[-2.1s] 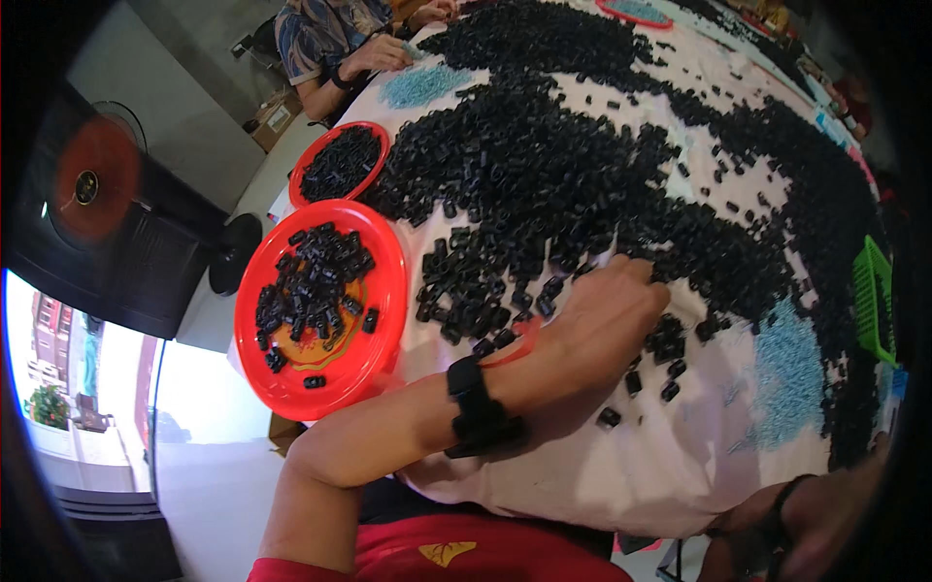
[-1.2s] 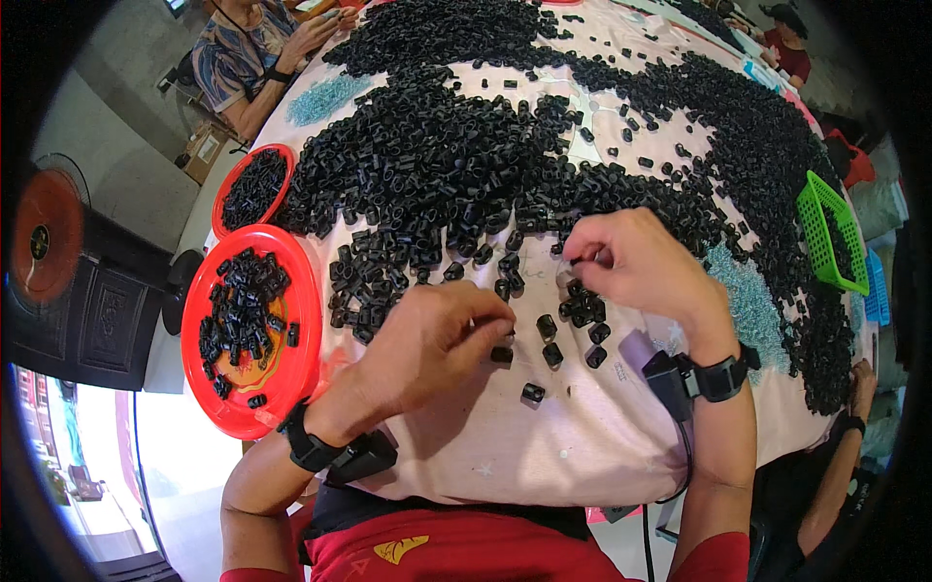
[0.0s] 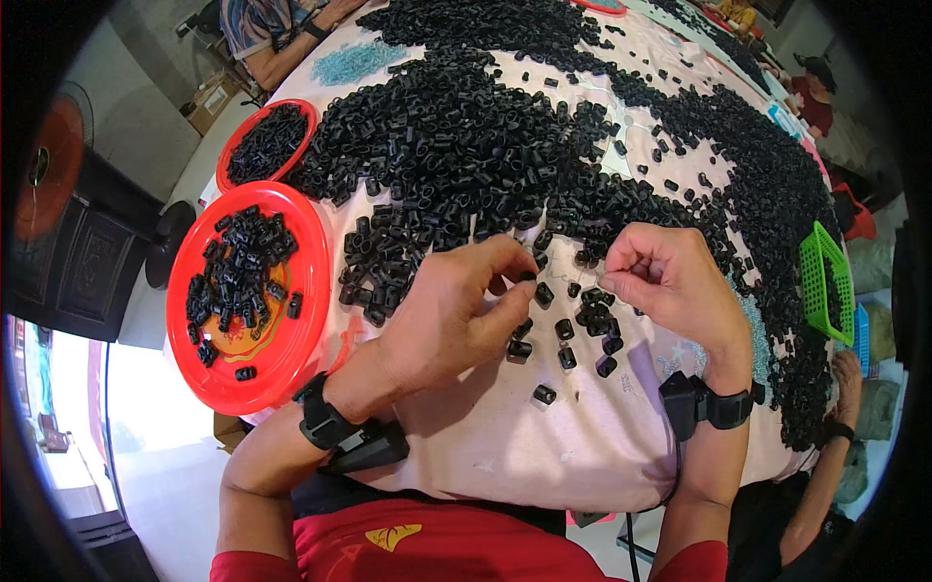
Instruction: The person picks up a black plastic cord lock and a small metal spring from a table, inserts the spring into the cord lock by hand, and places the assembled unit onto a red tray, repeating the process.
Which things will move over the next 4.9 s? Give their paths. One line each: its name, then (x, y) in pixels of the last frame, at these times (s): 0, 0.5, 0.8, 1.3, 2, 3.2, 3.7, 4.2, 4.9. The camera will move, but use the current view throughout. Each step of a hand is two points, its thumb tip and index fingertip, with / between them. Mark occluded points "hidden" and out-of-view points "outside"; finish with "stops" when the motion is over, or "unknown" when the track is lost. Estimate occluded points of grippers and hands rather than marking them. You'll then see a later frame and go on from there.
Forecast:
small metal spring: (599, 276) (556, 289) (552, 284) hidden hidden hidden hidden hidden hidden
left hand: (527, 296)/(529, 282) (540, 306)/(554, 290) (541, 302)/(547, 289) (542, 303)/(554, 291) (540, 296)/(556, 292) (534, 282)/(550, 282) (534, 281)/(546, 276) (540, 294)/(545, 278) (534, 287)/(539, 285)
right hand: (611, 287)/(621, 281) (576, 295)/(573, 280) (572, 288)/(562, 274) (573, 292)/(558, 276) (574, 290)/(571, 278) (554, 270)/(558, 264) (570, 273)/(547, 253) (565, 284)/(556, 267) (556, 293)/(544, 267)

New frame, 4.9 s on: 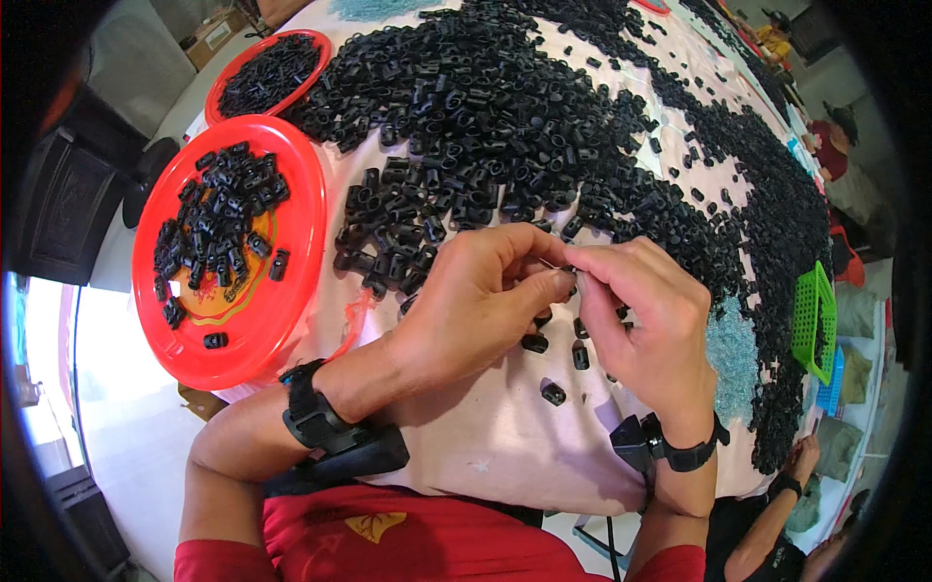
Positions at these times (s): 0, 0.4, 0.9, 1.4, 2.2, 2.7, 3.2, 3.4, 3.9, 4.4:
black plastic cord lock body: (565, 271) (564, 279) (564, 291) (575, 276) hidden hidden hidden hidden hidden hidden
small metal spring: hidden hidden hidden hidden hidden hidden (602, 252) (607, 250) (633, 272) (638, 273)
left hand: (560, 277)/(562, 275) (575, 275)/(573, 275) (563, 264)/(578, 277) (560, 269)/(580, 298) (262, 171)/(305, 170) (444, 283)/(465, 282) (530, 317)/(547, 288) (532, 323)/(550, 298) (579, 264)/(596, 235) (566, 244)/(572, 232)
right hand: (582, 288)/(578, 259) (581, 302)/(571, 236) (559, 302)/(562, 237) (567, 292)/(569, 245) (629, 278)/(638, 279) (641, 281)/(637, 283) (617, 260)/(610, 248) (624, 262)/(619, 246) (650, 284)/(646, 278) (656, 283)/(648, 276)

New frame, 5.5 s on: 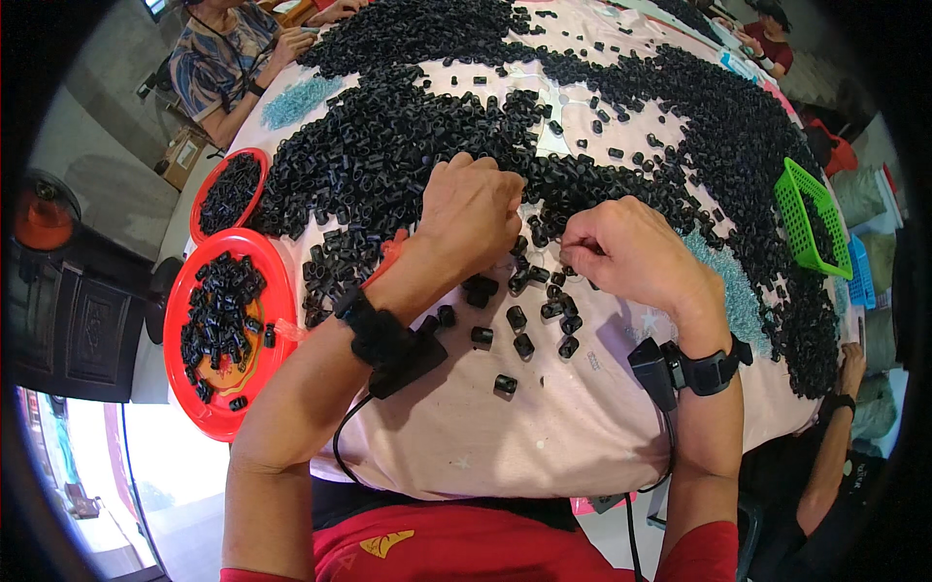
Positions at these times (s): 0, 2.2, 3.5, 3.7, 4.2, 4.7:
black plastic cord lock body: hidden (500, 286) (488, 276) (486, 273) (474, 266) (472, 267)
small black cord lock plunger: hidden hidden hidden hidden (510, 258) (536, 260)
left hand: (507, 213)/(501, 208) (507, 300)/(507, 269) (462, 272)/(493, 263) (462, 267)/(490, 261) (454, 265)/(476, 259) (454, 267)/(476, 257)
right hand: (580, 255)/(579, 256) (546, 257)/(528, 245) (507, 276)/(477, 256) (506, 277)/(476, 254) (539, 244)/(523, 223) (549, 262)/(552, 256)

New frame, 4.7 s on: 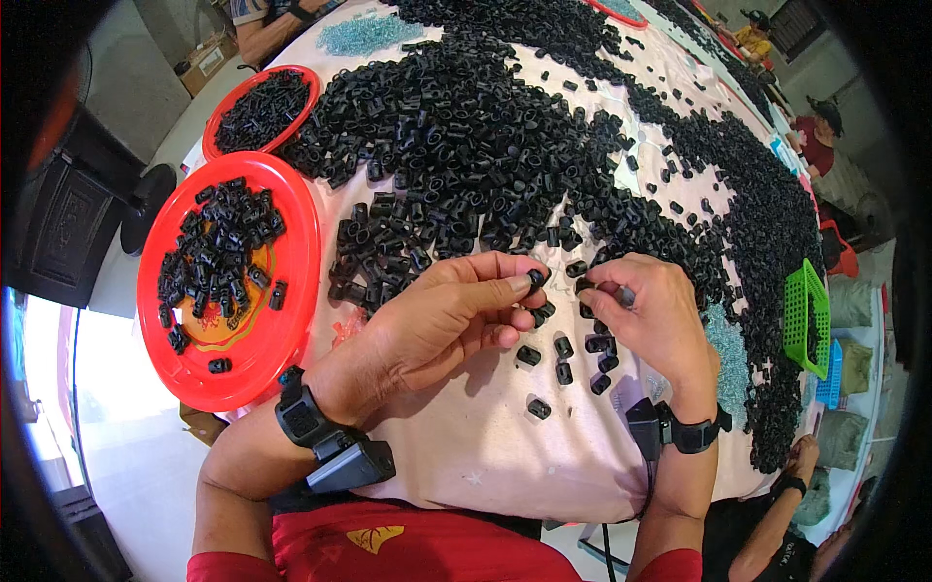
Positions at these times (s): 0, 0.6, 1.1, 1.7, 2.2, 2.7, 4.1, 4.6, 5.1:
black plastic cord lock body: (536, 279) (548, 293) (550, 294) (549, 306) (548, 307) hidden (563, 295) (558, 290) hidden
small black cord lock plunger: (584, 285) (574, 292) (560, 292) hidden hidden hidden hidden hidden hidden
left hand: (521, 275)/(540, 269) (537, 295)/(550, 286) (543, 296)/(550, 290) (545, 312)/(552, 304) (544, 311)/(547, 305) (557, 300)/(557, 296) (549, 290)/(577, 316) (535, 269)/(575, 296) (343, 229)/(394, 243)
right hand: (597, 293)/(600, 287) (585, 301)/(585, 286) (574, 300)/(569, 282) (572, 309)/(570, 299) (568, 309)/(565, 298) (569, 324)/(552, 262) (557, 312)/(557, 271) (545, 310)/(558, 267) (593, 326)/(608, 324)

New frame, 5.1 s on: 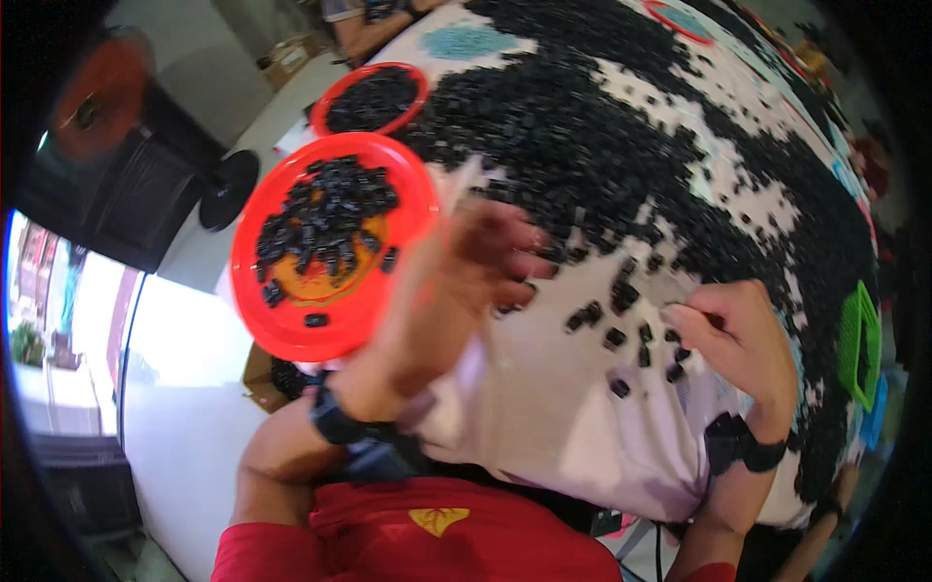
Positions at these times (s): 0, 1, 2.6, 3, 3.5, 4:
small metal spring: hidden hidden (704, 260) (677, 274) hidden hidden
left hand: (470, 202)/(511, 222) (602, 332)/(612, 309) (634, 310)/(661, 294) (640, 260)/(649, 260) (633, 270)/(651, 274) (634, 266)/(650, 271)
right hand: (673, 317)/(685, 319) (698, 303)/(695, 294) (719, 269)/(715, 261) (697, 284)/(691, 269) (670, 289)/(662, 266) (679, 283)/(672, 264)

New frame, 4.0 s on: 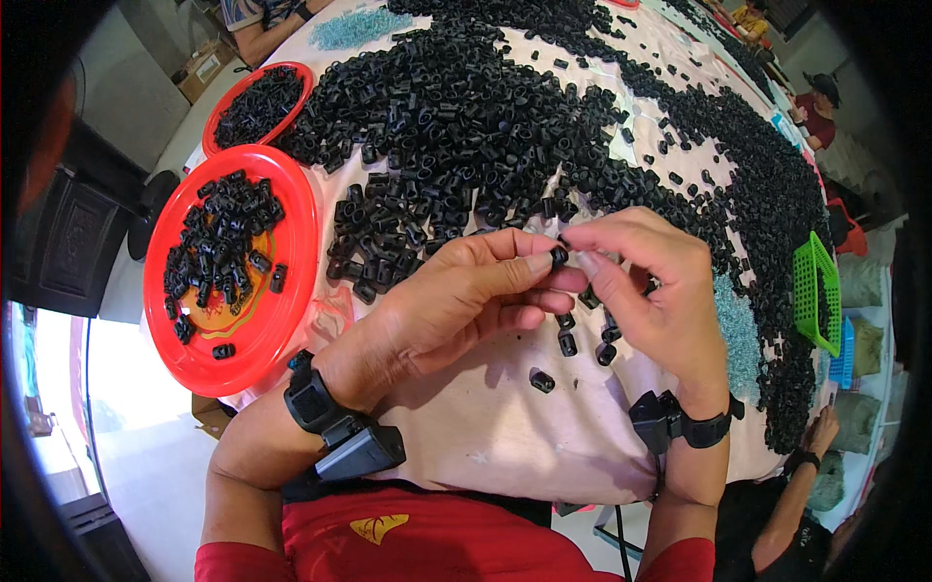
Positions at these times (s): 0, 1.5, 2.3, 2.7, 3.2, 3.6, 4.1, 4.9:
black plastic cord lock body: (558, 256) (556, 265) (555, 277) (559, 272) (561, 270) (563, 269) (566, 268) (557, 268)
small black cord lock plunger: hidden (571, 258) (561, 277) hidden hidden hidden hidden hidden
left hand: (540, 249)/(562, 251) (548, 270)/(557, 258) (555, 287)/(553, 280) (556, 279)/(554, 272) (563, 268)/(565, 270) (556, 260)/(565, 266) (550, 264)/(577, 282) (546, 269)/(571, 297)
right hand: (597, 261)/(586, 240) (590, 271)/(576, 245) (576, 279)/(578, 268) (579, 276)/(570, 262) (575, 291)/(555, 226) (564, 293)/(551, 222) (566, 288)/(558, 233) (553, 293)/(552, 249)

